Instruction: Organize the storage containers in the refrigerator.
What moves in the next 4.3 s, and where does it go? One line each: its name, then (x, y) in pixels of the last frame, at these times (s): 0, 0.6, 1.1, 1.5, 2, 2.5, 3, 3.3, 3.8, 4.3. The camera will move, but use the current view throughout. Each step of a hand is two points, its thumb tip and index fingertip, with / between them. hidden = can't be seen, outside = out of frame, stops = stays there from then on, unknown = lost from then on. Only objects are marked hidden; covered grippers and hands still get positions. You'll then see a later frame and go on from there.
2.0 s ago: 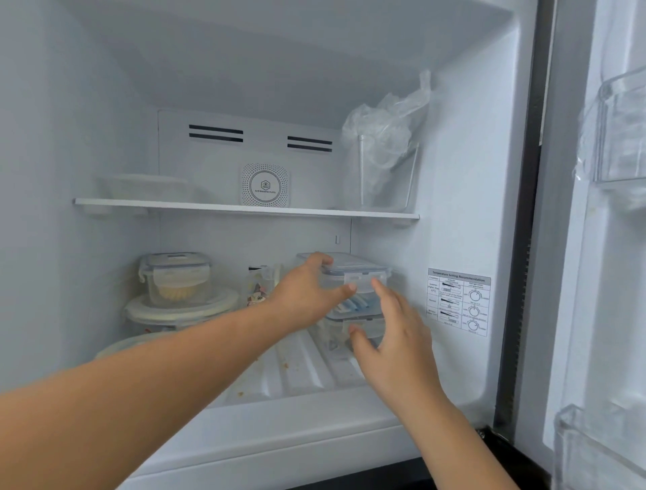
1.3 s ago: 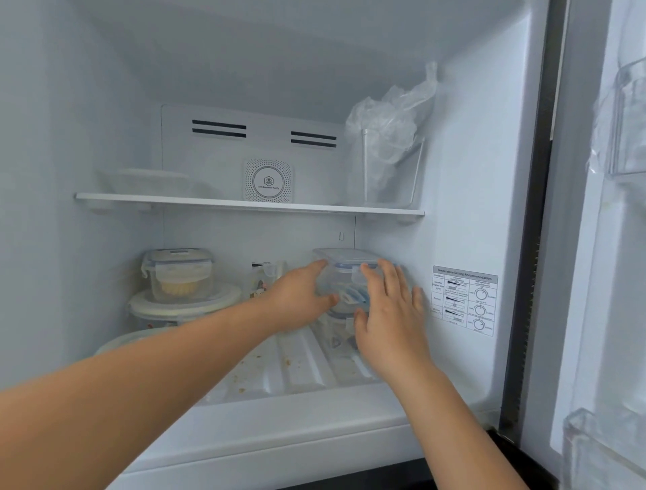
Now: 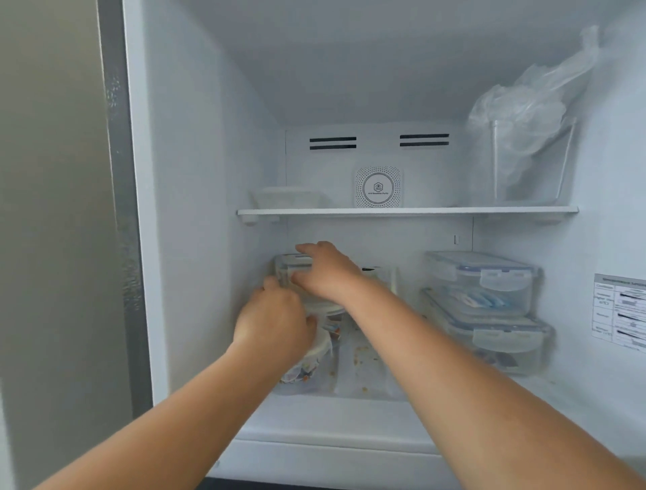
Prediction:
small square container with yellow food: (293, 273) (302, 274) (309, 278) (342, 274) (437, 246) (480, 240) (492, 243) (482, 241) (482, 239) (477, 239)
left hand: (311, 309)/(283, 291) (331, 334)/(303, 317) (342, 341)/(315, 317) (338, 344)/(326, 327) (339, 344)/(319, 329) stops
right hand: (291, 273)/(296, 244) (298, 279)/(320, 261) (316, 293)/(326, 263) (347, 295)/(358, 258) (439, 269)/(456, 227) (468, 251)/(524, 216) (467, 263)/(520, 244) (451, 270)/(488, 222) (448, 271)/(489, 222) (456, 273)/(492, 235)

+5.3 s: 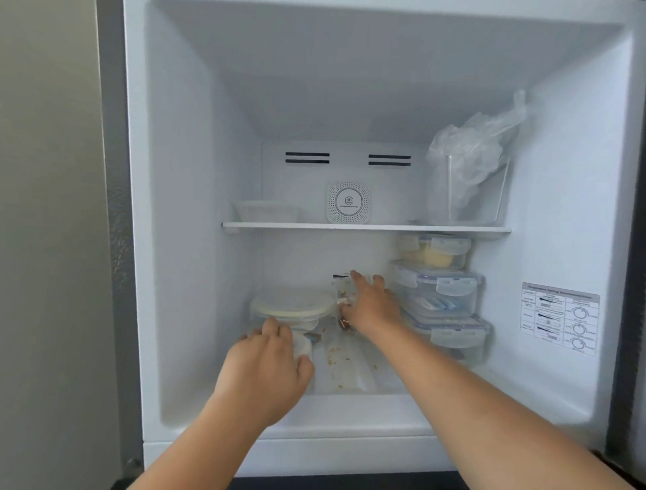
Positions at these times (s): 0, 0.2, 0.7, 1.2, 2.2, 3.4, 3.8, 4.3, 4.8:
medium round container with brown cartoon print: (348, 301) (352, 300) (354, 286) (299, 271) (300, 286) (334, 280) (352, 278) (354, 285) (354, 286)
large round cream-lidded container: (295, 309) (295, 309) (295, 309) (295, 309) (295, 309) (336, 324) (356, 320) (353, 326) (353, 327)
left hand: (306, 344)/(286, 335) (305, 345)/(284, 335) (304, 344)/(285, 337) (303, 343)/(284, 335) (280, 271)/(272, 283) (316, 257)/(313, 276) (335, 256)/(329, 268) (330, 253)/(325, 271) (330, 257)/(329, 273)
right hand: (341, 303)/(354, 270) (334, 310)/(359, 279) (351, 299)/(363, 263) (324, 283)/(294, 241) (326, 282)/(337, 282) (350, 258)/(347, 275) (386, 269)/(374, 282) (374, 286)/(360, 293) (381, 282)/(380, 289)

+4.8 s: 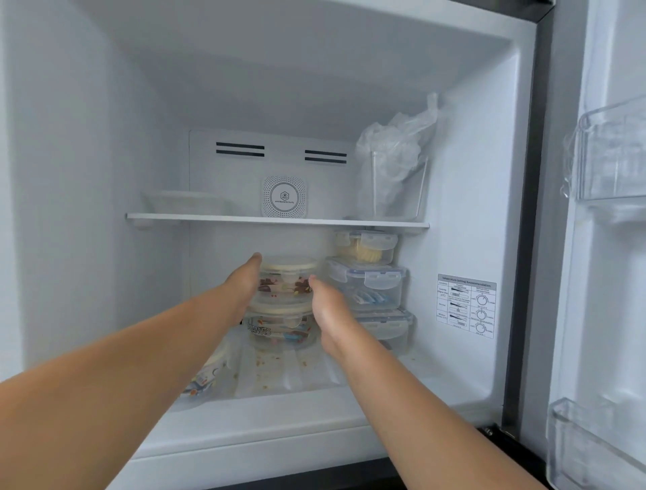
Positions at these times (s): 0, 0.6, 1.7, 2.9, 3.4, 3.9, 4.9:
medium round container with brown cartoon print: (285, 282) (283, 280) (270, 285) (270, 285) (270, 285) (270, 285) (276, 281)
small round container with colorful print: (205, 375) (205, 375) (184, 369) (237, 268) (259, 242) (280, 241) (279, 245)
left hand: (260, 252)/(261, 270) (261, 250)/(268, 269) (195, 325)/(173, 325) (256, 276)/(229, 249) (264, 237)/(245, 229) (281, 235)/(260, 227) (255, 243)/(238, 242)
right hand: (313, 278)/(314, 285) (299, 272)/(300, 278) (233, 342)/(248, 305) (254, 278)/(275, 264) (277, 246)/(287, 236) (297, 239)/(307, 231) (301, 246)/(315, 246)

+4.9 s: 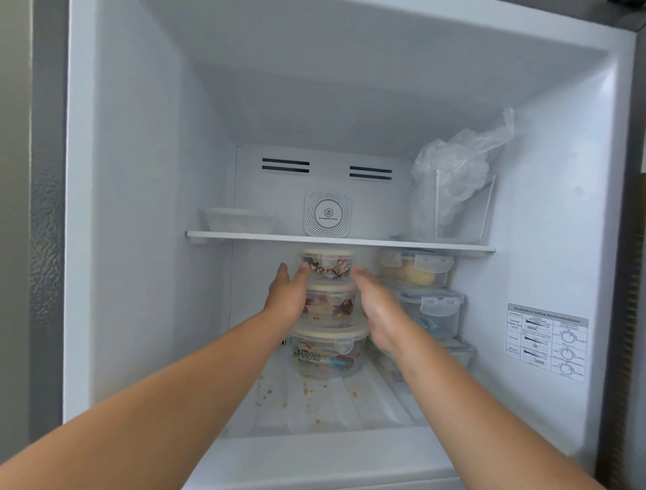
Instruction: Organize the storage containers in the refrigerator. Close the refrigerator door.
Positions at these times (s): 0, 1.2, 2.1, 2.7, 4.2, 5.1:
left hand: (303, 261)/(283, 259) (307, 316)/(288, 308) (302, 386)/(278, 331) outside/(336, 397) unknown
right hand: (351, 266)/(361, 266) (334, 358)/(351, 319) (340, 384)/(357, 330) outside/(410, 403) unknown

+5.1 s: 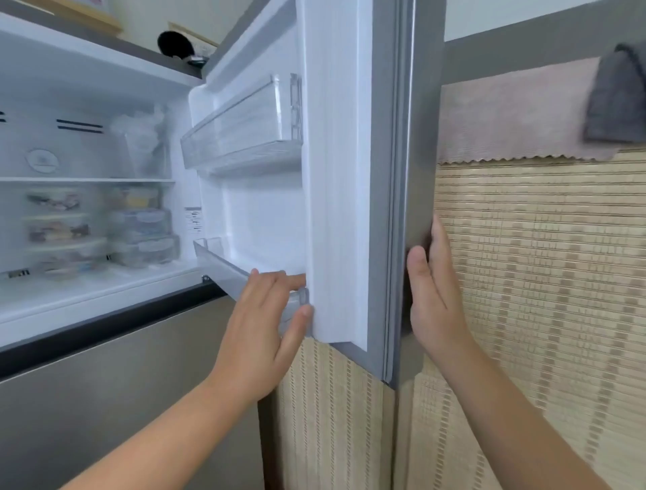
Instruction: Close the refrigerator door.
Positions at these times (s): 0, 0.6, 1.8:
refrigerator freezer door: (278, 197) (211, 201) (122, 155)
left hand: (307, 302)/(308, 282) (119, 309)/(149, 280) (40, 325)/(29, 253)
right hand: (411, 249)/(433, 212) (204, 299)/(248, 217) (60, 304)/(86, 239)

